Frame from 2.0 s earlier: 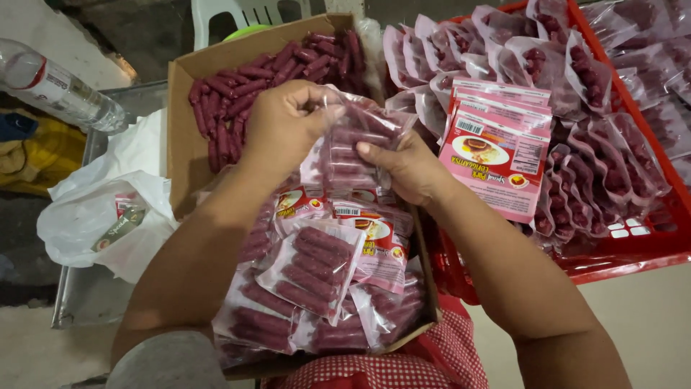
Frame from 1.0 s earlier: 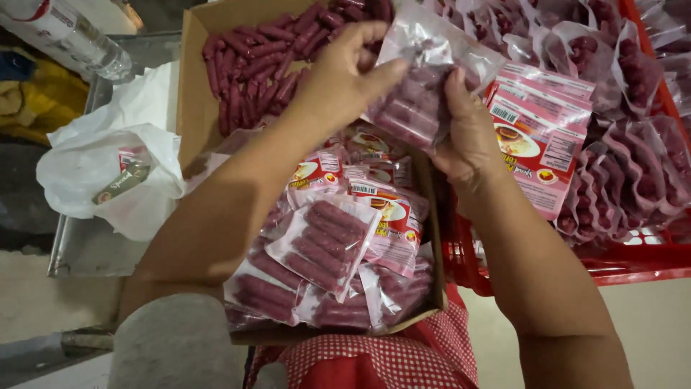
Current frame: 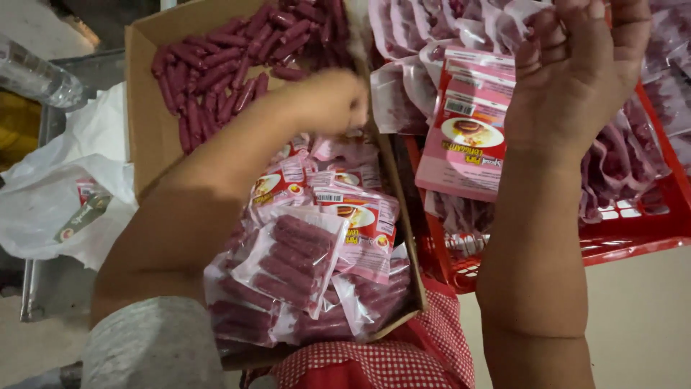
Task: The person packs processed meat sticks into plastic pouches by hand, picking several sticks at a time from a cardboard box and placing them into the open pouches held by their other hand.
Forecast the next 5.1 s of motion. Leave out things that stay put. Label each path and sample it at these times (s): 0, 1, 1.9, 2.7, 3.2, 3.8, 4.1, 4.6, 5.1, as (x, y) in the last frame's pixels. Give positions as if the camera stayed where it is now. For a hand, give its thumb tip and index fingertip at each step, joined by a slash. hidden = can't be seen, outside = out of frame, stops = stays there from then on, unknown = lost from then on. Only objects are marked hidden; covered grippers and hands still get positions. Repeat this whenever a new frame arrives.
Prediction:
pink printed plastic pouch: (466, 146) outside (411, 28) (431, 51) (428, 51) (428, 50) (425, 49) (410, 62) (374, 86)
handful of red meat sticks: hidden hidden hidden hidden hidden (291, 41) (276, 52) (253, 69) (244, 58)
left hand: (364, 119)/(361, 125) outside (423, 81)/(404, 60) (332, 92)/(327, 84) (303, 85)/(308, 69) (291, 70)/(282, 35) (267, 76)/(256, 60) (261, 87)/(254, 68) (262, 46)/(255, 24)
right hand: (582, 6)/outside (402, 66)/(387, 78) (422, 59)/(428, 65) (466, 41)/(479, 29) (463, 42)/(474, 30) (460, 42)/(472, 34) (453, 41)/(467, 31) (440, 42)/(435, 38) (401, 85)/(391, 64)

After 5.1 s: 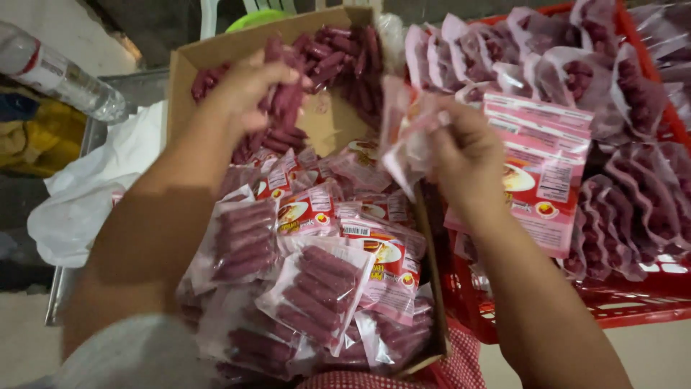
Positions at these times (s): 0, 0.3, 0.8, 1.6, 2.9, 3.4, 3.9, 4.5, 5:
pink printed plastic pouch: (408, 130) (383, 161) (376, 171) (374, 173) (370, 166) (371, 173) (368, 170) (395, 160) (382, 166)
handful of red meat sticks: (281, 92) (346, 210) (352, 203) hidden (370, 171) (372, 173) (373, 171) (391, 163) (377, 168)
left hand: (300, 83)/(294, 61) (364, 207)/(381, 173) (360, 194)/(370, 171) (363, 184)/(358, 179) (321, 202)/(325, 160) (322, 192)/(329, 169) (343, 183)/(344, 165) (347, 139)/(342, 112) (353, 132)/(350, 109)
right hand: (435, 129)/(426, 109) (389, 143)/(384, 121) (382, 158)/(373, 139) (384, 170)/(364, 155) (385, 193)/(369, 157) (392, 209)/(377, 173) (385, 183)/(375, 164) (409, 165)/(386, 139) (399, 168)/(376, 141)

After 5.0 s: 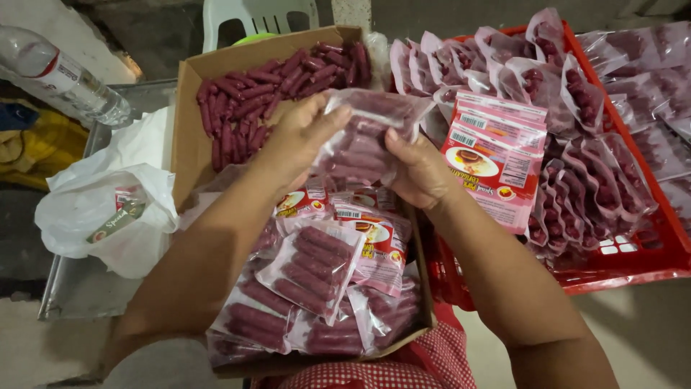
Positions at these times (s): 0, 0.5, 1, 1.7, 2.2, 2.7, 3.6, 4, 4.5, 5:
pink printed plastic pouch: (369, 135) (367, 134) (396, 124) (326, 78) (356, 183) (355, 180) (354, 174) stops
handful of red meat sticks: (365, 143) (366, 142) (385, 135) hidden hidden hidden hidden hidden hidden hidden
pink printed plastic pouch: (488, 175) (488, 175) (488, 175) (488, 175) (488, 175) (493, 158) (392, 73) (384, 103) (378, 128) (377, 103)
left hand: (346, 109)/(342, 98) (341, 82)/(335, 85) (378, 105)/(361, 111) (328, 106)/(331, 96) (386, 154)/(391, 150) (444, 127)/(447, 128) (349, 85)/(353, 85) (358, 68)/(351, 52) (403, 118)/(398, 113) (357, 80)/(356, 84)
right hand: (383, 139)/(364, 121) (392, 124)/(375, 122) (408, 114)/(389, 109) (492, 80)/(464, 80) (434, 105)/(433, 101) (486, 100)/(450, 93) (410, 107)/(404, 101) (424, 99)/(424, 109) (412, 106)/(408, 126) (414, 110)/(415, 107)

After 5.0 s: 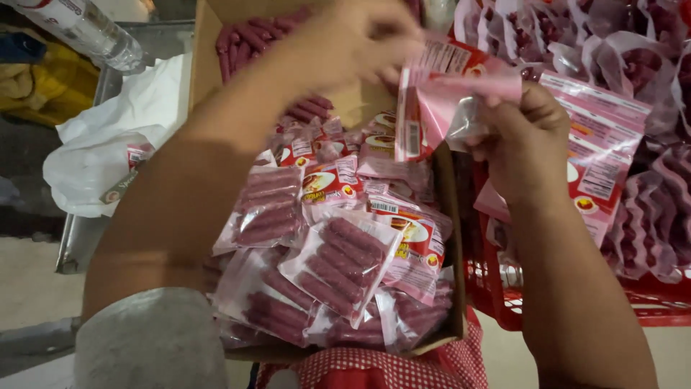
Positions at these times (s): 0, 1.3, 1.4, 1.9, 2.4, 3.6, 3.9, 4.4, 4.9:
pink printed plastic pouch: (448, 97) (462, 108) (466, 95) (488, 113) (491, 80) (441, 143) (441, 144) (441, 147) (437, 164)
handful of red meat sticks: hidden (314, 100) (320, 100) (322, 108) (321, 96) (398, 160) (402, 160) (411, 141) (409, 143)
left hand: (414, 55)/(410, 58) (291, 99)/(296, 93) (305, 100)/(323, 94) (295, 103)/(322, 99) (314, 90)/(325, 96) (398, 177)/(420, 143) (409, 186)/(425, 144) (413, 166)/(419, 121) (417, 181)/(420, 129)
right hand: (482, 102)/(485, 99) (489, 124)/(490, 89) (496, 118)/(506, 82) (532, 100)/(535, 92) (522, 91)/(562, 37) (428, 121)/(425, 102) (431, 123)/(421, 116) (444, 107)/(428, 111) (441, 110)/(427, 109)

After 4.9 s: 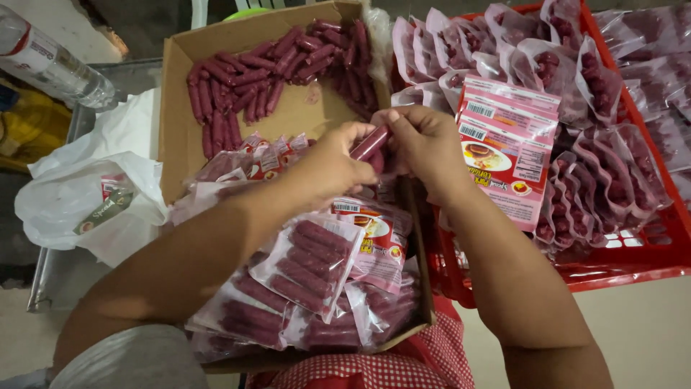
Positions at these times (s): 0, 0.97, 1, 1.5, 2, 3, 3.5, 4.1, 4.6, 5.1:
pink printed plastic pouch: (383, 157) (363, 115) (364, 108) (399, 96) (425, 88) (401, 89) (360, 137) (351, 142) stops
handful of red meat sticks: (369, 148) (367, 127) (368, 124) (400, 94) (425, 90) (402, 93) hidden hidden hidden hidden
single red meat stick: hidden hidden hidden hidden hidden hidden hidden hidden (309, 82) (268, 212)
left hand: (378, 180)/(377, 134) (347, 121)/(371, 105) (346, 117)/(371, 100) (379, 114)/(392, 70) (424, 45)/(420, 56) (395, 56)/(382, 70) (350, 143)/(347, 152) (318, 148)/(310, 143) (311, 72)/(304, 61) (261, 215)/(261, 211)
right hand: (390, 115)/(380, 116) (420, 106)/(428, 66) (409, 112)/(413, 71) (404, 109)/(401, 91) (438, 97)/(414, 92) (445, 81)/(437, 52) (470, 76)/(479, 51) (470, 81)/(484, 53) (353, 164)/(351, 152) (498, 236)/(489, 199)

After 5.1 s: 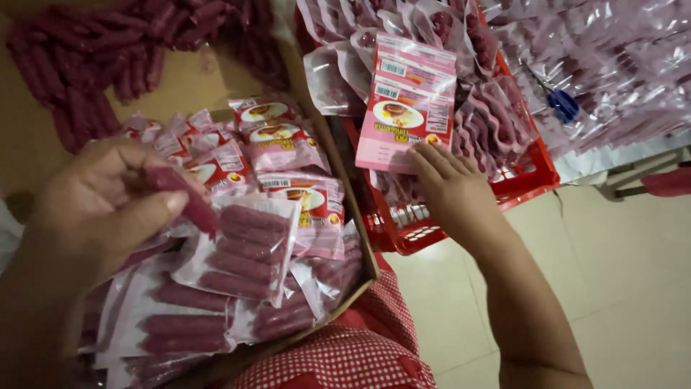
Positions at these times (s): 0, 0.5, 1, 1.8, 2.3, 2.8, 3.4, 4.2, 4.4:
single red meat stick: (186, 199) (201, 229) (221, 250) (220, 318) (233, 323) (243, 319) (244, 330) (222, 331) (201, 324)
few pink printed pouches: (405, 128) (398, 138) (400, 138) (379, 157) (379, 157) (379, 157) (379, 157) (451, 153) (446, 154)
left hand: (177, 204)/(176, 199) (218, 249)/(210, 234) (250, 268)/(261, 251) (246, 324)/(248, 308) (258, 335)/(263, 313) (264, 328)/(270, 306) (273, 337)/(282, 326) (250, 337)/(261, 318) (232, 331)/(242, 309)
right hand: (422, 186)/(411, 153) (412, 176)/(405, 164) (424, 163)/(420, 151) unknown

